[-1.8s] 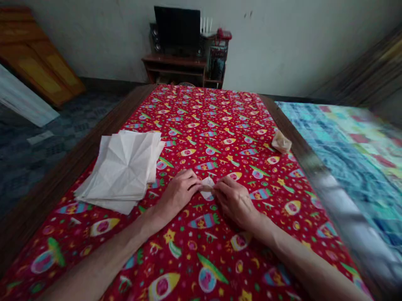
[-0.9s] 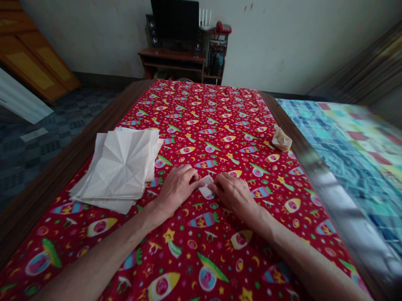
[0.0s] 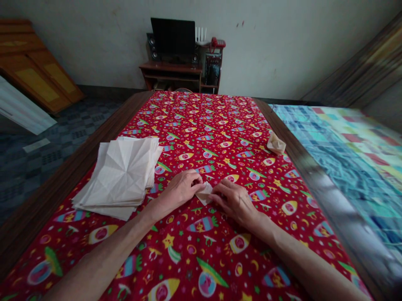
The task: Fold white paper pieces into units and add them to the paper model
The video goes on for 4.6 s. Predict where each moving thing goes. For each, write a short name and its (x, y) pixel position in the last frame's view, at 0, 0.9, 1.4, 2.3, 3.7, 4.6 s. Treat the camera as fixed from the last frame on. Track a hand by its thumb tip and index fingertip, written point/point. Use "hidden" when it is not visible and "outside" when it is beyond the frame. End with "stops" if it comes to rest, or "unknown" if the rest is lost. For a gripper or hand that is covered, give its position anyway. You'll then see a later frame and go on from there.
small folded white paper unit: (205, 193) (210, 180) (207, 184) (207, 182) (213, 172) (210, 191)
left hand: (204, 183)/(201, 187) (197, 173)/(197, 176) (188, 178)/(188, 183) (210, 203)/(215, 186) (199, 181)/(192, 161) (203, 183)/(210, 180)
right hand: (212, 194)/(214, 195) (225, 176)/(225, 179) (227, 179)/(228, 185) (217, 202)/(206, 189) (221, 184)/(224, 189) (215, 184)/(217, 190)

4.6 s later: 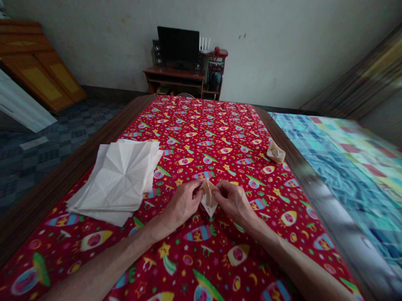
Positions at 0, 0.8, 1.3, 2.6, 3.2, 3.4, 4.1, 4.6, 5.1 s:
small folded white paper unit: (209, 197) (210, 199) (209, 199) (275, 149) (278, 149) stops
left hand: (202, 189)/(209, 186) (207, 192)/(210, 181) (212, 189)/(206, 175) (204, 191)/(209, 189) (204, 192)/(209, 193) stops
right hand: (215, 191)/(216, 197) (215, 195)/(220, 198) (217, 199)/(213, 195) (284, 145)/(281, 148) (288, 146)/(286, 151) (288, 146)/(285, 152) (286, 144)/(286, 146) (285, 147)/(285, 151) unknown

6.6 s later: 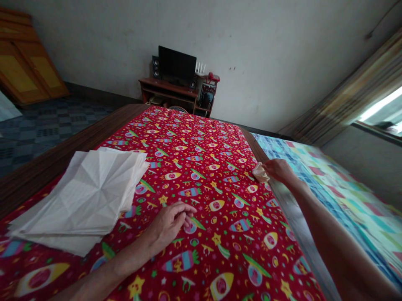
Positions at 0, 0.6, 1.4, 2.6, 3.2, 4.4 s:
creased white paper sheet: (96, 189) (96, 189) (96, 189) hidden (172, 199) (198, 216)
left hand: (188, 213)/(195, 214) (152, 214)/(168, 204) (100, 215)/(110, 206) unknown
right hand: (264, 163)/(266, 169) (225, 204)/(229, 211) (225, 205)/(231, 213) (225, 205)/(231, 212) (213, 225)/(207, 210) (219, 227)/(222, 240)

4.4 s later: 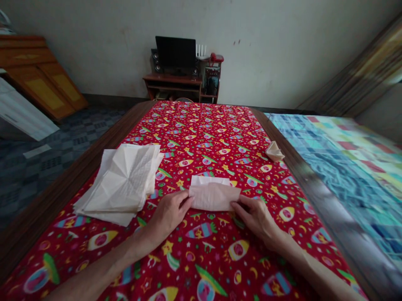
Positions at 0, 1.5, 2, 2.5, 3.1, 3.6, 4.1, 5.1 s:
left hand: (192, 197)/(190, 204) (213, 215)/(222, 200) (213, 216)/(221, 200) (213, 215)/(222, 200) (214, 215)/(223, 202) (213, 217)/(223, 202) (196, 222)/(206, 209) (197, 193)/(201, 180)
right hand: (233, 203)/(237, 214) (228, 194)/(234, 205) (228, 194)/(234, 205) (229, 194)/(234, 205) (230, 194)/(233, 202) (214, 233)/(215, 200) (225, 229)/(223, 204) (208, 212)/(201, 206)

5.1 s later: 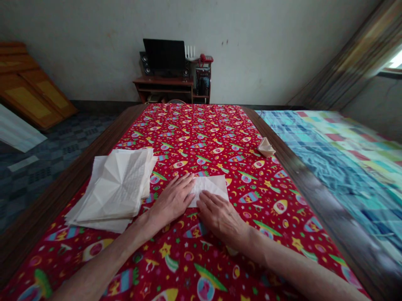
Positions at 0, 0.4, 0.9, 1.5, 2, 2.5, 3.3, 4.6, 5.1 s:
creased white paper sheet: (209, 189) (207, 188) (207, 202) (206, 194) stops
left hand: (193, 194)/(196, 181) (179, 195)/(197, 182) (189, 208)/(203, 207) (195, 202)/(195, 204) (192, 196)/(191, 181) (192, 195)/(196, 184) (199, 208)/(214, 196) (190, 217)/(200, 203) (190, 212)/(200, 202)
right hand: (205, 212)/(198, 206) (210, 205)/(202, 201) (223, 205)/(214, 204) (221, 204)/(218, 208) (218, 195)/(222, 202) (217, 193)/(224, 202) (218, 193)/(223, 200) (214, 214)/(210, 193) (222, 192)/(223, 192)

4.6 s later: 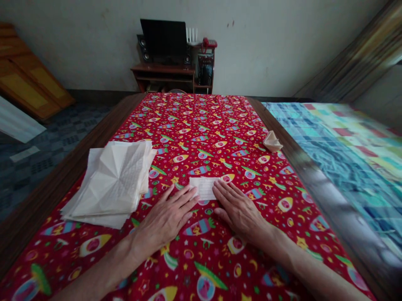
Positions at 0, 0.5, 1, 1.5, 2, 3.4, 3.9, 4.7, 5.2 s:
creased white paper sheet: (205, 188) (206, 188) (211, 182) (205, 190) stops
left hand: (190, 213)/(201, 199) (190, 209)/(201, 198) (184, 199)/(198, 185) (202, 210)/(208, 207) (201, 203)/(198, 210) (199, 199)/(196, 207) (198, 198)/(195, 207) (203, 209)/(214, 199) (183, 218)/(205, 205)
right hand: (216, 211)/(212, 189) (224, 188)/(225, 188) (227, 190)/(228, 195) (218, 206)/(218, 209) (218, 202)/(218, 204) (225, 214)/(215, 202) (224, 214)/(214, 201) (222, 212)/(215, 206) (225, 213)/(221, 210)

